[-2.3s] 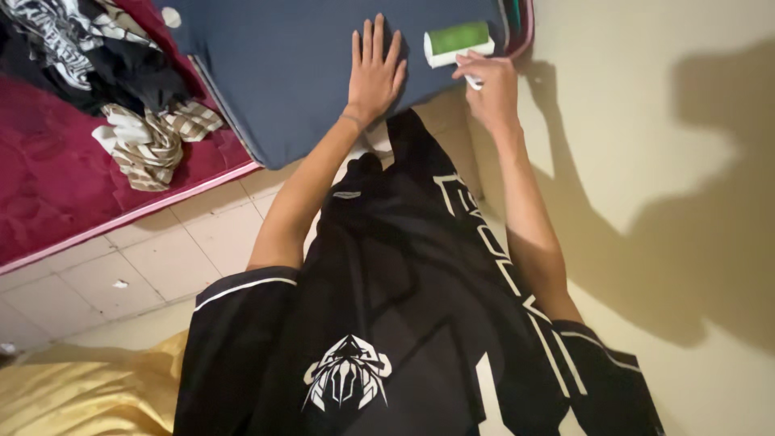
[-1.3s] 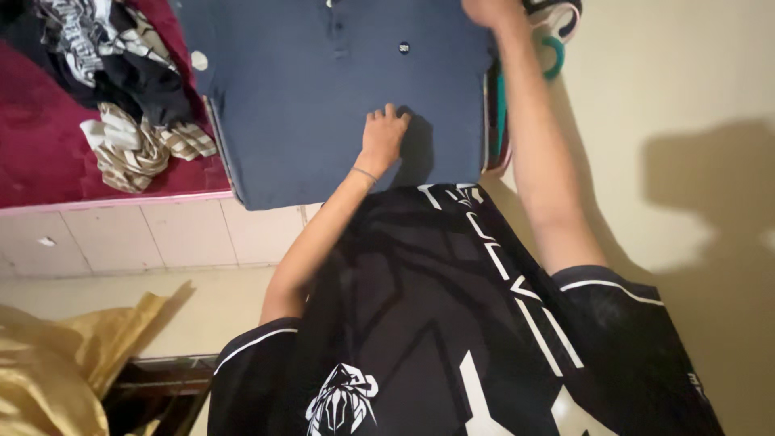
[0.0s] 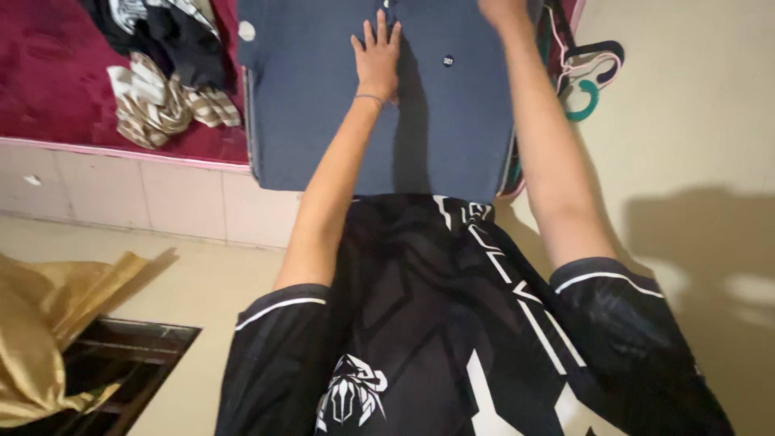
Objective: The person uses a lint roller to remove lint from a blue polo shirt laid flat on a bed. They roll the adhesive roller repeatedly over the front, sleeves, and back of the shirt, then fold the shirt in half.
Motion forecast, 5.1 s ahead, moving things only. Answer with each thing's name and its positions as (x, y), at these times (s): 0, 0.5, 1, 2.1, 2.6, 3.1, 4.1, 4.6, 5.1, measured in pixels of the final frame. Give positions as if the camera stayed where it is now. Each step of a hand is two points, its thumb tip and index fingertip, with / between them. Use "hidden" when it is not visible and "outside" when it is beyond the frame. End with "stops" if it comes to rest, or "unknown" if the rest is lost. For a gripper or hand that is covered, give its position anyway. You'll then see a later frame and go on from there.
green and white lint roller: hidden hidden outside hidden (455, 51) (495, 0) outside outside (441, 31)
left hand: (392, 100)/(397, 21) (392, 100)/(395, 21) (392, 99)/(394, 21) (390, 67)/(388, 26) (397, 104)/(397, 23) (397, 103)/(399, 21) (400, 102)/(403, 20) (400, 102)/(400, 10) (395, 96)/(367, 39)

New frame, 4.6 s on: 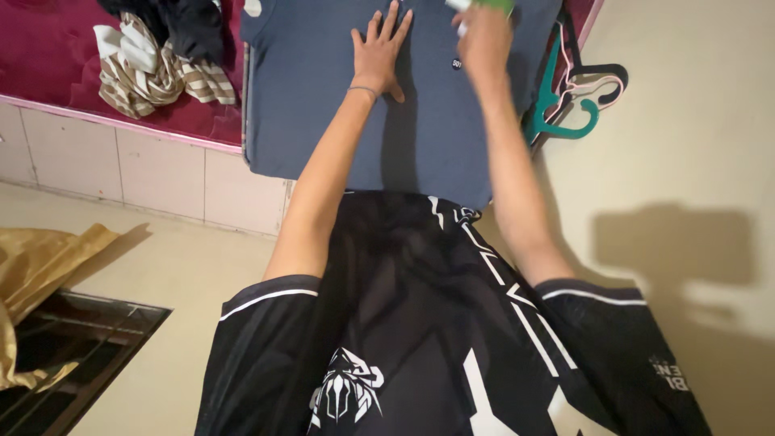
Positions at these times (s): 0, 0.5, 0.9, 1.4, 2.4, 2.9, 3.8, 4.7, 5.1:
green and white lint roller: (480, 6) (451, 37) (452, 19) (440, 18) outside outside outside outside outside
left hand: (397, 101)/(408, 11) (395, 94)/(376, 33) (316, 109)/(291, 84) (315, 110)/(288, 86) (329, 123)/(312, 102) (327, 105)/(302, 86) outside (325, 13)/(313, 0) outside
right hand: (468, 33)/(459, 25) (455, 71)/(439, 60) (447, 51)/(436, 45) (442, 41)/(430, 40) unknown

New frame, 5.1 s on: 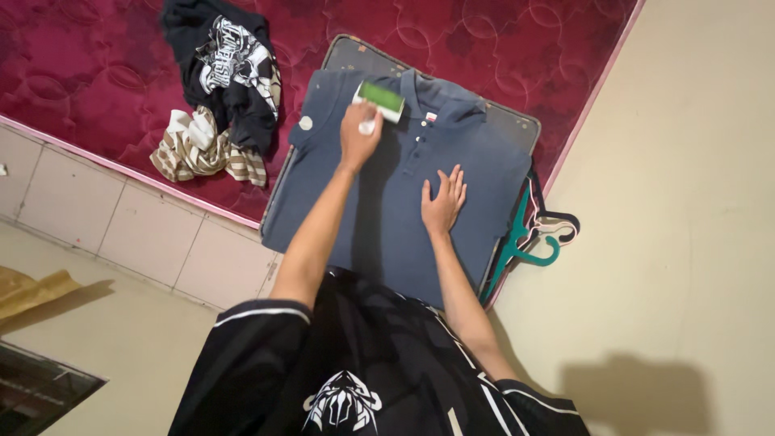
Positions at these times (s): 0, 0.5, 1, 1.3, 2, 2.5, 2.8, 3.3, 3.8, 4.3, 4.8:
green and white lint roller: (378, 105) (346, 181) (379, 96) (354, 161) (345, 103) (352, 89) (349, 103) (347, 110) (360, 134) (374, 118) (358, 156)
left hand: (379, 116)/(374, 113) (349, 195)/(345, 194) (384, 108)/(378, 98) (356, 180)/(353, 172) (355, 133)/(354, 127) (346, 122)/(365, 110) (342, 137)/(360, 126) (339, 142)/(355, 134) (351, 164)/(361, 154) (367, 144)/(372, 136) (348, 186)/(360, 174)
right hand: (427, 183)/(441, 171) (424, 180)/(438, 168) (425, 181)/(438, 168) (424, 178)/(438, 166) (425, 182)/(439, 170) (422, 159)/(437, 143) (397, 107)/(395, 90) (409, 123)/(412, 111) (409, 121)/(412, 109) (411, 124)/(414, 111) (406, 125)/(408, 113)

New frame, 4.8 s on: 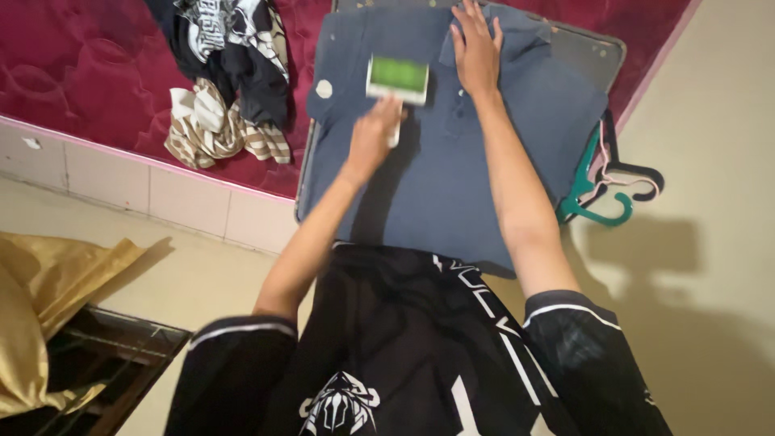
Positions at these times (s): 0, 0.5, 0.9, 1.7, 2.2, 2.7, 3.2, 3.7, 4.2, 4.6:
green and white lint roller: (397, 86) (391, 60) (379, 180) (386, 146) (358, 240) (311, 210) (344, 230) (373, 215) (284, 196) (367, 216)
left hand: (389, 127)/(402, 110) (386, 104)/(397, 85) (373, 213)/(384, 199) (384, 177)/(392, 167) (340, 268)/(356, 261) (304, 244)/(317, 233) (331, 257)/(342, 251) (369, 238)/(379, 233) (288, 216)/(291, 208) (389, 232)/(390, 225)
right hand: (454, 29)/(456, 10) (481, 119)/(502, 94) (473, 224)/(497, 210) (466, 216)/(487, 204) (446, 222)/(463, 206) (418, 237)/(436, 221) (423, 231)/(436, 215) (424, 221)/(432, 206) stops

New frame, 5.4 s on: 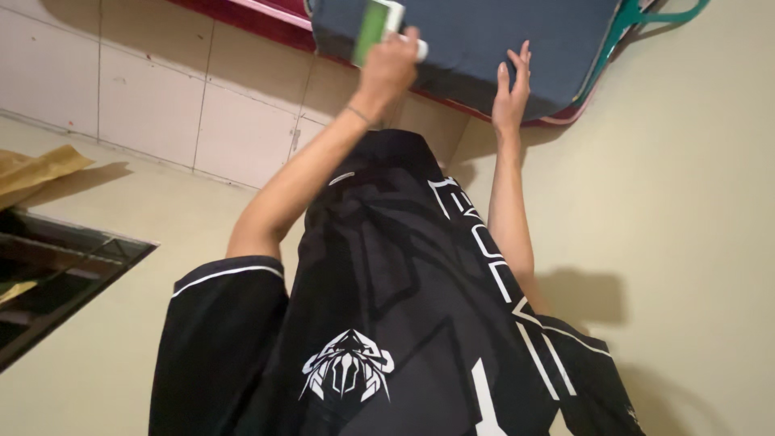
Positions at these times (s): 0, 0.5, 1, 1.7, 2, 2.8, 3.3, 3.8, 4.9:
green and white lint roller: (383, 34) (478, 74) (391, 36) (503, 115) (476, 111) (543, 126) (384, 54) (542, 107) (591, 66)
left hand: (402, 51)/(407, 39) (498, 96)/(500, 83) (409, 69)/(419, 37) (339, 23)/outside (329, 19)/outside (339, 36)/(330, 19) (318, 31)/outside (318, 25)/outside outside
right hand: (504, 66)/(509, 51) (526, 90)/(529, 75) (425, 64)/(427, 46) (519, 128)/(524, 126) (497, 128)/(497, 128) (554, 149)/(556, 146) (419, 73)/(423, 70) (552, 129)/(553, 127) (583, 84)/(570, 85)

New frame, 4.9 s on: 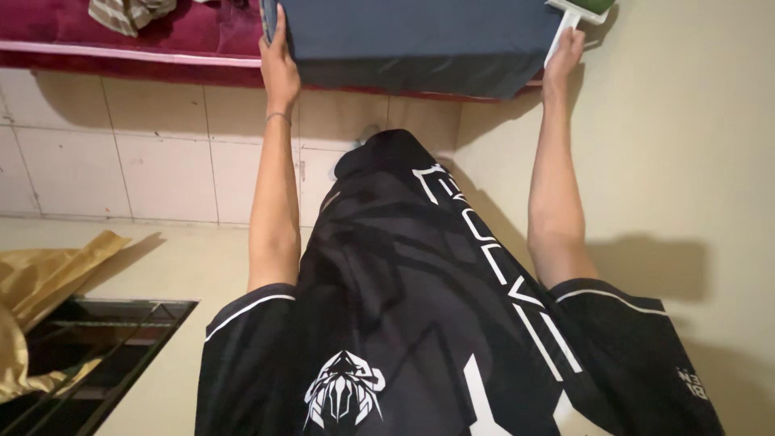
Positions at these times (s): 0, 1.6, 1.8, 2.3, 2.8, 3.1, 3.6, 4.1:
green and white lint roller: (576, 11) (495, 46) (479, 47) (512, 46) (505, 25) (494, 86) (508, 27) (508, 39)
right hand: (573, 33)/(560, 38) (503, 38)/(501, 46) (499, 58)/(500, 61) (514, 74)/(512, 70) (495, 22)/(505, 5) (487, 116)/(499, 94) (503, 22)/(513, 8) (498, 76)/(510, 47)

